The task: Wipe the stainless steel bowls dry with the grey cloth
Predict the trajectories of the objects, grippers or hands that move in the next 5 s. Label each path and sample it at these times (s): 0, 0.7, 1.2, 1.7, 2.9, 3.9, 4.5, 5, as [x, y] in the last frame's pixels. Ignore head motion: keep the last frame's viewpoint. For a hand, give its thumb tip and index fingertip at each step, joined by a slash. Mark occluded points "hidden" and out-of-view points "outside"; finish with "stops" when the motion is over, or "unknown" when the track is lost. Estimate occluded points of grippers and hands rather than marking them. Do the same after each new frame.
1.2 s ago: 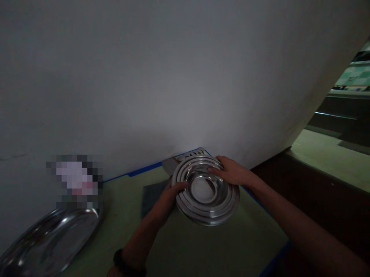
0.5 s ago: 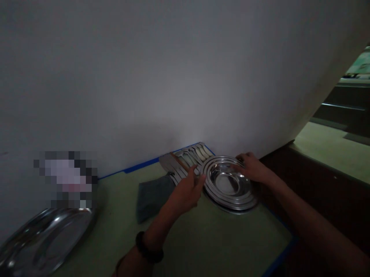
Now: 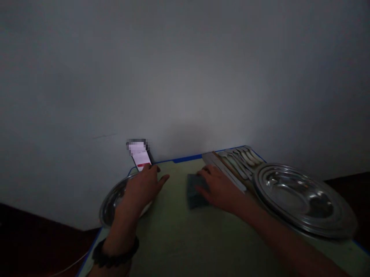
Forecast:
small stainless steel bowl: [123, 202] [127, 195] [128, 194] [183, 160] [186, 174] [196, 181] stops
grey cloth: [199, 191] [199, 191] [199, 191] [199, 191] [212, 155] [191, 176] [180, 185] [184, 184]
left hand: [168, 175]/[161, 174] [142, 201]/[137, 206] [136, 189]/[130, 198] [186, 182]/[189, 170] [176, 184]/[174, 177] [176, 178]/[183, 173] [171, 176]/[190, 174] unknown
right hand: [199, 184]/[197, 174] [183, 197]/[181, 193] [181, 192]/[181, 189] [200, 160]/[193, 160] [212, 155]/[215, 150] [186, 184]/[187, 168] [179, 178]/[174, 173] [186, 182]/[184, 170]

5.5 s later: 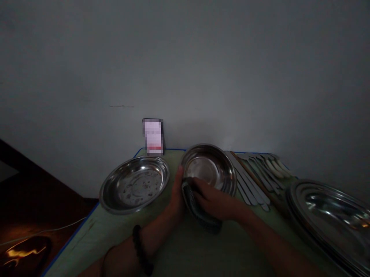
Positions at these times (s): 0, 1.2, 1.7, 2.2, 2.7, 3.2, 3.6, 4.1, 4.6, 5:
small stainless steel bowl: [209, 175] [215, 177] [210, 175] [213, 175] [205, 169] [211, 179] [212, 179] [210, 175] [207, 170] [215, 183]
grey cloth: [199, 206] [199, 174] [194, 178] [213, 171] [189, 185] [219, 169] [208, 171] [201, 182] [217, 179] [209, 173]
left hand: [183, 167]/[197, 172] [189, 164]/[206, 165] [184, 162]/[202, 166] [192, 167]/[197, 160] [182, 161]/[197, 166] [192, 167]/[197, 162] [187, 165]/[199, 165] [192, 165]/[199, 169] [196, 174]/[185, 157] [198, 181]/[191, 165]
right hand: [190, 192]/[185, 191] [194, 178]/[199, 157] [194, 181]/[183, 174] [199, 175]/[204, 156] [192, 195]/[182, 181] [219, 171]/[214, 162] [189, 188]/[186, 167] [193, 187]/[188, 181] [212, 185]/[204, 181] [200, 176]/[197, 167]

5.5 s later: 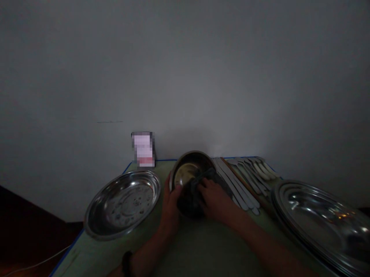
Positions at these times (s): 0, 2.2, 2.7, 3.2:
small stainless steel bowl: [194, 182] [196, 182] [210, 199] [196, 181]
grey cloth: [202, 191] [220, 195] [193, 196] [197, 217]
left hand: [180, 183]/[179, 173] [175, 183]/[176, 170] [183, 188]/[191, 186] [181, 184]/[176, 171]
right hand: [198, 198]/[194, 194] [207, 187]/[200, 185] [195, 180]/[190, 176] [195, 201]/[187, 200]

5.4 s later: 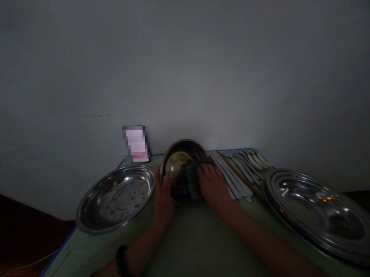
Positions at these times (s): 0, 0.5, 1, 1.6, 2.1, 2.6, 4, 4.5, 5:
small stainless steel bowl: [184, 169] [203, 189] [205, 195] [193, 166] [201, 182] [197, 188] [195, 138] [195, 175] [197, 178]
grey cloth: [198, 178] [205, 169] [202, 164] [210, 146] [207, 143] [211, 154] [219, 140] [197, 154] [204, 149]
left hand: [165, 173]/[163, 165] [178, 177]/[185, 175] [180, 181]/[188, 177] [171, 133]/[180, 141] [191, 144]/[198, 140] [187, 144]/[198, 142] [172, 133]/[168, 137] [185, 170]/[189, 166] [181, 169]/[189, 167]
right hand: [201, 178]/[195, 171] [204, 162]/[207, 141] [203, 160]/[205, 141] [223, 137]/[213, 125] [199, 150]/[201, 141] [206, 150]/[211, 148] [215, 139]/[219, 135] [206, 145]/[207, 142] [201, 145]/[209, 143]

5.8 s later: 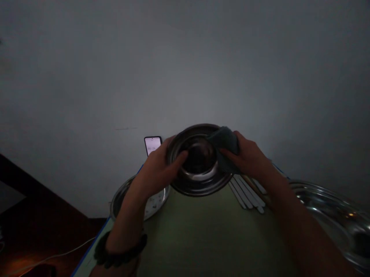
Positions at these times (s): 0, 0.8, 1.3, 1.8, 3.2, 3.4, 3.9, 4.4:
small stainless steel bowl: [200, 159] [200, 121] [202, 170] [194, 142] [202, 179] [205, 197] [195, 149] [199, 180]
grey cloth: [224, 148] [221, 144] [215, 149] [228, 139] [215, 149] [204, 158] [216, 150] [210, 148]
left hand: [188, 151]/[186, 142] [182, 138]/[180, 135] [195, 158]/[196, 147] [175, 131]/[178, 124] [197, 167]/[201, 161] [204, 173]/[208, 172] [181, 143]/[187, 142] [196, 162]/[201, 158]
right hand: [223, 149]/[227, 145] [215, 138]/[219, 136] [218, 152]/[221, 149] [220, 136]/[227, 134] [214, 152]/[218, 147] [212, 157]/[211, 151] [212, 153]/[216, 143] [211, 151]/[217, 147]

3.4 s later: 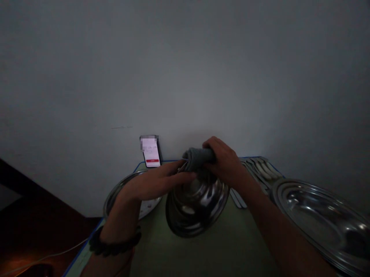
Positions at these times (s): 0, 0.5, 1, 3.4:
small stainless steel bowl: [197, 199] [189, 149] [191, 181] [194, 179]
grey cloth: [197, 158] [211, 150] [203, 149] [202, 168]
left hand: [196, 175]/[200, 173] [172, 144]/[180, 142] [188, 164]/[194, 159] [177, 174]/[187, 172]
right hand: [206, 158]/[204, 152] [206, 153]/[210, 143] [205, 152]/[211, 147] [197, 176]/[191, 176]

